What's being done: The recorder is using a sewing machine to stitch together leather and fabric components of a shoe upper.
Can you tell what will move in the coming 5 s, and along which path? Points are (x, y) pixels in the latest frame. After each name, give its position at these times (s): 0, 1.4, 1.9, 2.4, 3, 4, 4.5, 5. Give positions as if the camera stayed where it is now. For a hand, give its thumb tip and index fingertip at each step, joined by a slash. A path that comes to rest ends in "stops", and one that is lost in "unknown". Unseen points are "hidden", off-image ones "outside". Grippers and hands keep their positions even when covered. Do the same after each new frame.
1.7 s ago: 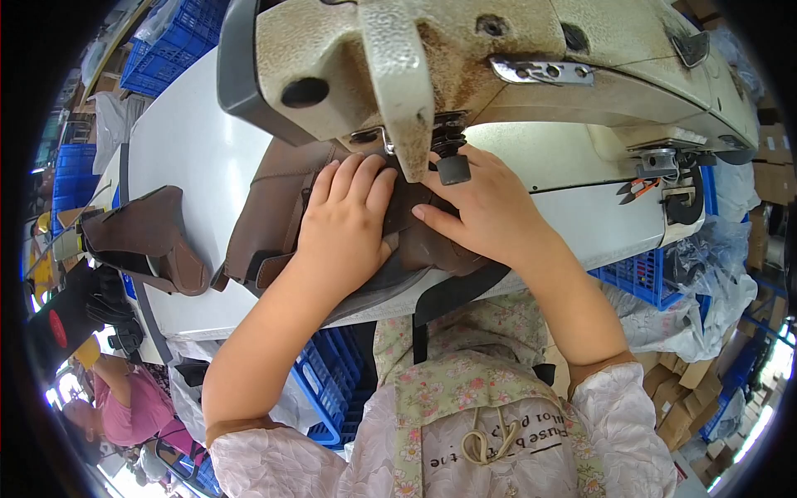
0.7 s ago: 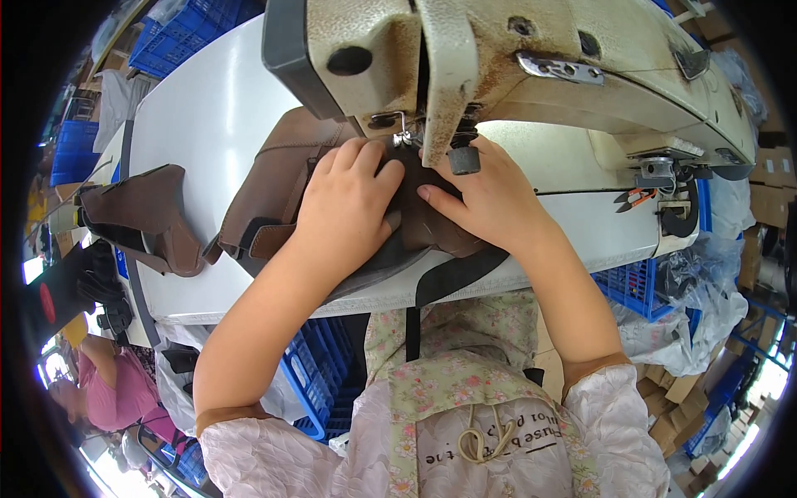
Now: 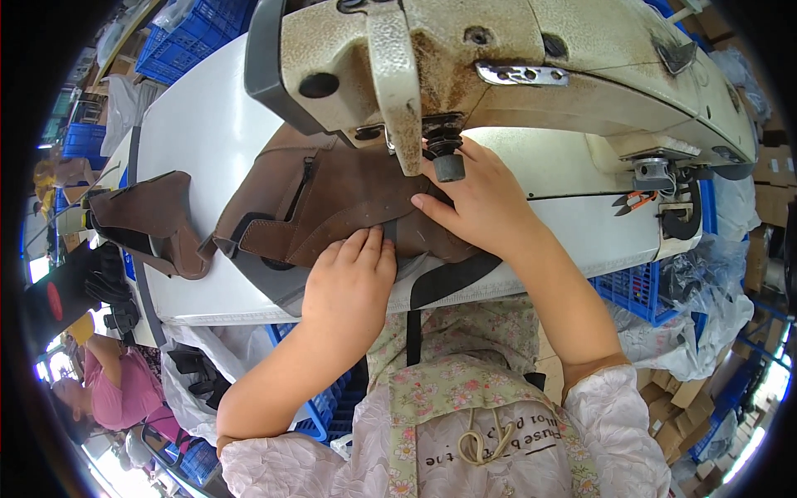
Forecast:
brown leather shoe upper with black trim: (339, 205) (331, 188) (331, 173) (321, 157) (328, 156) (339, 166) (331, 162) (322, 156)
left hand: (374, 282)/(384, 236) (376, 248)/(378, 233) (355, 237)/(363, 225) (323, 212)/(335, 201) (384, 246)/(405, 194) (378, 245)/(415, 217) (378, 244)/(416, 217) (371, 238)/(408, 215)
right hand: (418, 199)/(422, 163) (425, 199)/(441, 186) (429, 204)/(442, 186) (422, 211)/(424, 176) (469, 223)/(454, 201) (456, 251)/(444, 234) (455, 250)/(442, 235) (446, 252)/(433, 236)

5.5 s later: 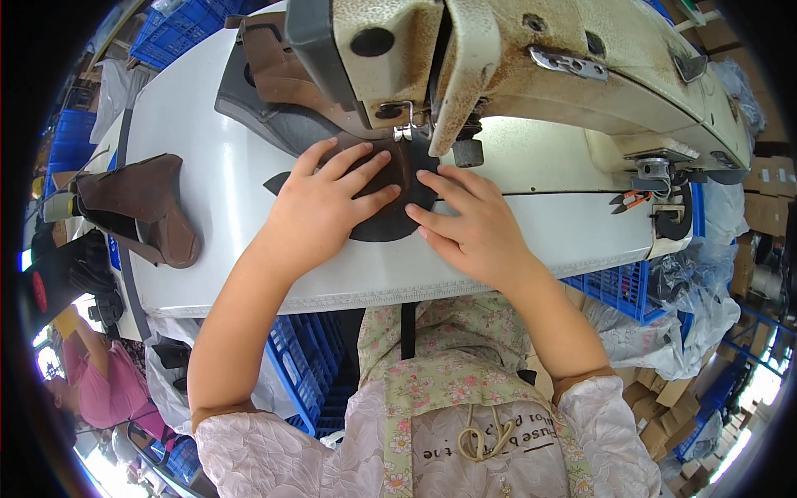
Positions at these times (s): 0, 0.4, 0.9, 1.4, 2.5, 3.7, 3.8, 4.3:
brown leather shoe upper with black trim: (318, 124) (324, 123) (319, 125) (315, 119) (297, 117) (274, 141) (269, 141) (264, 144)
left hand: (348, 204)/(392, 189) (350, 197)/(384, 177) (354, 201)/(384, 180) (347, 187)/(386, 163) (348, 178)/(375, 165) (370, 177)/(382, 157) (374, 172)/(385, 152) (303, 216)/(307, 200)
right hand: (428, 232)/(416, 214) (420, 222)/(409, 201) (412, 239)/(403, 215) (410, 228)/(403, 200) (411, 213)/(406, 182) (423, 191)/(427, 170) (424, 182)/(422, 147) (422, 201)/(423, 171)

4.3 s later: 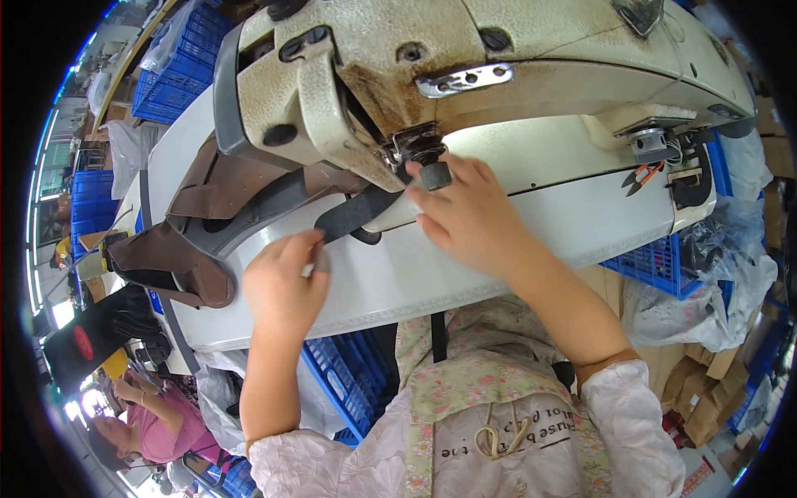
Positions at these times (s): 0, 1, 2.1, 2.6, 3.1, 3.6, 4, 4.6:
brown leather shoe upper with black trim: (268, 193) (277, 177) (264, 189) (268, 218) (269, 233) stops
left hand: (317, 249)/(318, 235) (217, 155)/(228, 133) (307, 253)/(338, 207) unknown
right hand: (426, 216)/(420, 188) (290, 225)/(291, 220) (388, 232)/(385, 206) (402, 233)/(400, 207) (410, 234)/(406, 212) stops

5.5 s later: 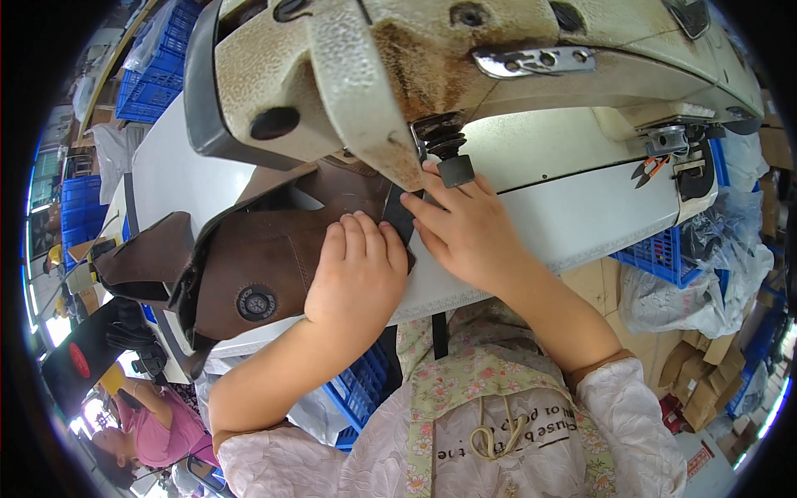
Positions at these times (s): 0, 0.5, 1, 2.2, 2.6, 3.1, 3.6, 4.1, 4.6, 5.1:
brown leather shoe upper with black trim: (289, 247) (306, 253) (313, 259) (314, 249) (315, 252) (314, 253) (321, 247) (320, 238) (314, 232) (318, 230)
left hand: (380, 258)/(378, 225) (406, 241)/(398, 210) (407, 259)/(400, 211) (374, 288)/(395, 235) unknown
right hand: (422, 226)/(414, 202) (432, 204)/(424, 184) (433, 216)/(421, 197) (425, 222)/(416, 201) (426, 226)/(418, 202) (427, 224)/(418, 197) (438, 203)/(428, 180) (436, 181)/(422, 151) (441, 162)/(452, 159) (460, 150)/(441, 153)

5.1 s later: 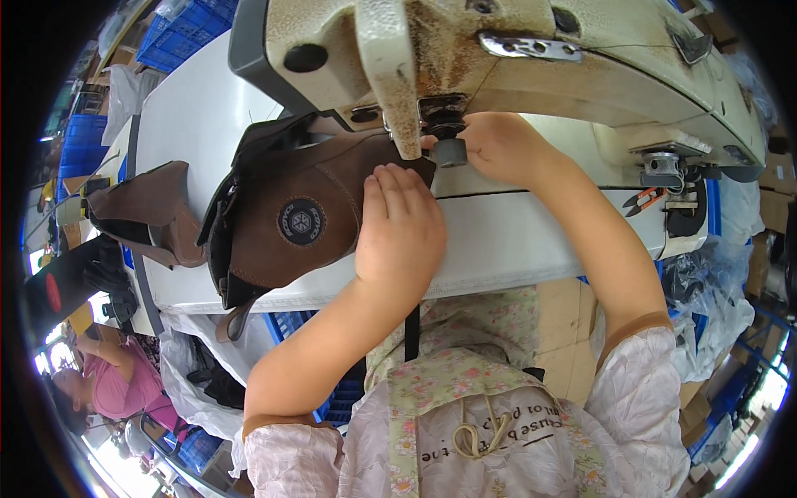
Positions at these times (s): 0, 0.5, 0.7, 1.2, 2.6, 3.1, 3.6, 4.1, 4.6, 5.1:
brown leather shoe upper with black trim: (311, 199) (308, 201) (309, 193) (302, 176) (278, 106) (263, 101) (243, 106) (224, 97) (265, 94) (343, 84)
left hand: (410, 205)/(405, 173) (405, 214)/(406, 179) (406, 212)/(407, 177) (401, 200)/(400, 169) (365, 169)/(374, 143) (359, 175)/(370, 146) (356, 180)/(369, 150) (351, 190)/(349, 176) (365, 172)/(372, 152) (381, 171)/(384, 150)
right hand: (462, 148)/(444, 149) (458, 150)/(426, 152) (457, 150)/(433, 150) (457, 153)/(444, 145) (456, 152)/(453, 153) (458, 171)/(443, 147) (446, 171)/(446, 150) (443, 147)/(435, 139) (458, 163)/(448, 151) (497, 139)/(460, 122)

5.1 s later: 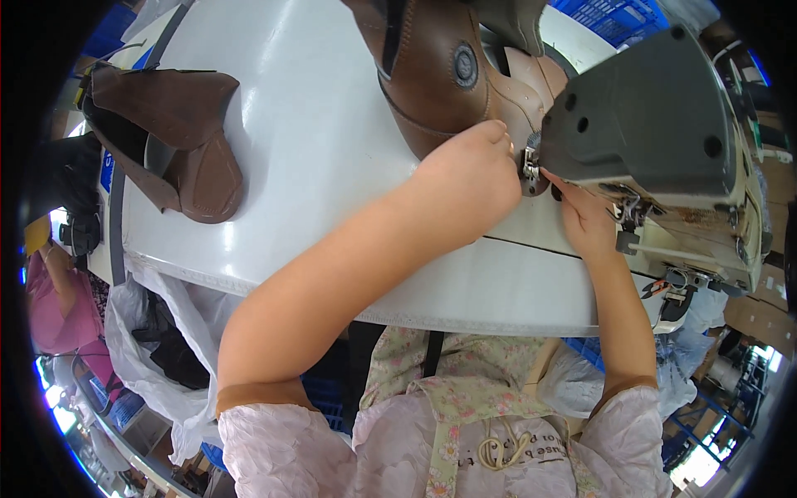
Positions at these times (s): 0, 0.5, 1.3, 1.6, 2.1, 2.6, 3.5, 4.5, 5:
brown leather shoe upper with black trim: (461, 81) (475, 88) (420, 58) (427, 60) (438, 61) (453, 62) (373, 39) (398, 106) (414, 104)
orange thread snips: (655, 288) (655, 288) (655, 288) (655, 288) (655, 288) (655, 288) (655, 288) (555, 311) (580, 318)
gray sewing machine handwheel: hidden hidden (741, 289) (740, 288) (742, 297) (750, 304) stops
left hand: (479, 193)/(486, 171) (477, 207)/(483, 192) (457, 181)/(494, 154) (457, 184)/(492, 154) (465, 180)/(491, 153) (471, 180)/(497, 155) (445, 175)/(482, 157) (463, 200)/(478, 158) (463, 197)/(485, 160)
right hand: (570, 199)/(548, 172) (579, 209)/(560, 186) (750, 281)/(749, 273) (726, 280)/(728, 277) (725, 277)/(724, 275) (715, 283)/(712, 279) (660, 307)/(664, 295) (473, 301)/(514, 238) (523, 255)/(577, 219)

